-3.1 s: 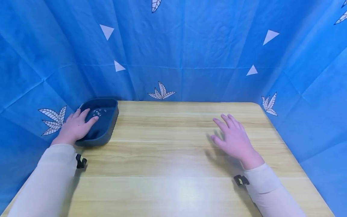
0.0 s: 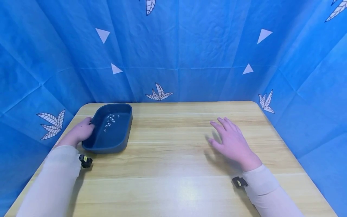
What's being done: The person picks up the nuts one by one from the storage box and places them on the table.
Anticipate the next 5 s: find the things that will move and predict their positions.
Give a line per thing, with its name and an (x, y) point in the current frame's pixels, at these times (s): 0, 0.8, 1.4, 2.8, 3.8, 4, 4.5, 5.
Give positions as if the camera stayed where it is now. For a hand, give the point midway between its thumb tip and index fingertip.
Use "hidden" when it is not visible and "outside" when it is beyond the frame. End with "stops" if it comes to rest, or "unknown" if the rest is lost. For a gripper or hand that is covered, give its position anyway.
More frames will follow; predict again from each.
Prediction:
dark blue storage box: (108, 128) (124, 132) (135, 135) (166, 146) (175, 148) stops
left hand: (89, 120) (106, 126) (118, 128) (148, 138) (156, 128) stops

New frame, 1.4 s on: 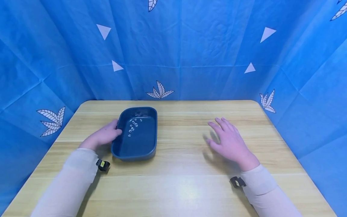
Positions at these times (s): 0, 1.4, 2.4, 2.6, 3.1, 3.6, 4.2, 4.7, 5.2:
dark blue storage box: (136, 133) (167, 144) (176, 147) stops
left hand: (119, 126) (149, 137) (157, 126) stops
right hand: (206, 131) (202, 132) (198, 133) (198, 133) (195, 131) (188, 130) (177, 128) (167, 125) (161, 126)

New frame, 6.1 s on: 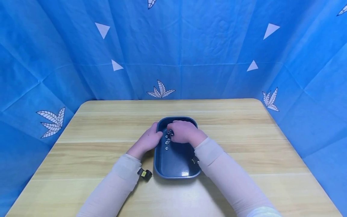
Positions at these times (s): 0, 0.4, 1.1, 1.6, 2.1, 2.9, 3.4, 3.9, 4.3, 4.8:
larger silver nut: (172, 135) (172, 135) (172, 136) (172, 136) (173, 136) (173, 132) (178, 125) (186, 121) (193, 119) (200, 119)
right hand: (167, 134) (169, 135) (169, 137) (170, 138) (172, 140) (173, 133) (177, 127) (187, 122) (194, 121) (199, 119)

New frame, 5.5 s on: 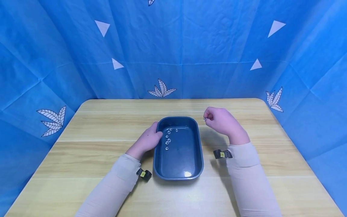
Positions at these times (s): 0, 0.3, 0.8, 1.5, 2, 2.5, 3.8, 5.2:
larger silver nut: (205, 119) (206, 120) (204, 124) (203, 129) stops
right hand: (205, 119) (204, 121) (203, 125) (202, 129) (203, 130) (202, 128) (191, 119) (167, 137)

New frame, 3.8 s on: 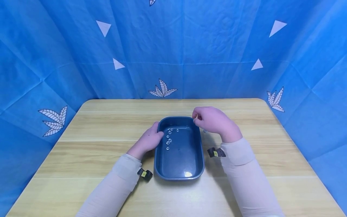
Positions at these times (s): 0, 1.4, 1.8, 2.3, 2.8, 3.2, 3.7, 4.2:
right hand: (192, 119) (168, 137) (167, 143) (166, 146) (166, 148) (166, 149) stops

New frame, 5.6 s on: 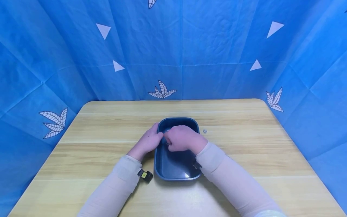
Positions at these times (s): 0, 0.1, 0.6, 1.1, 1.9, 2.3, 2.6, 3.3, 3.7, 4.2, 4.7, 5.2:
small silver nut: (168, 144) (168, 143) (169, 138) (176, 131) (191, 126) (198, 123) (203, 125) (206, 128) (208, 130) (209, 131) (209, 131) hidden
right hand: (169, 145) (169, 144) (170, 139) (176, 133) (192, 127) (198, 125) (203, 126) (207, 130) stops

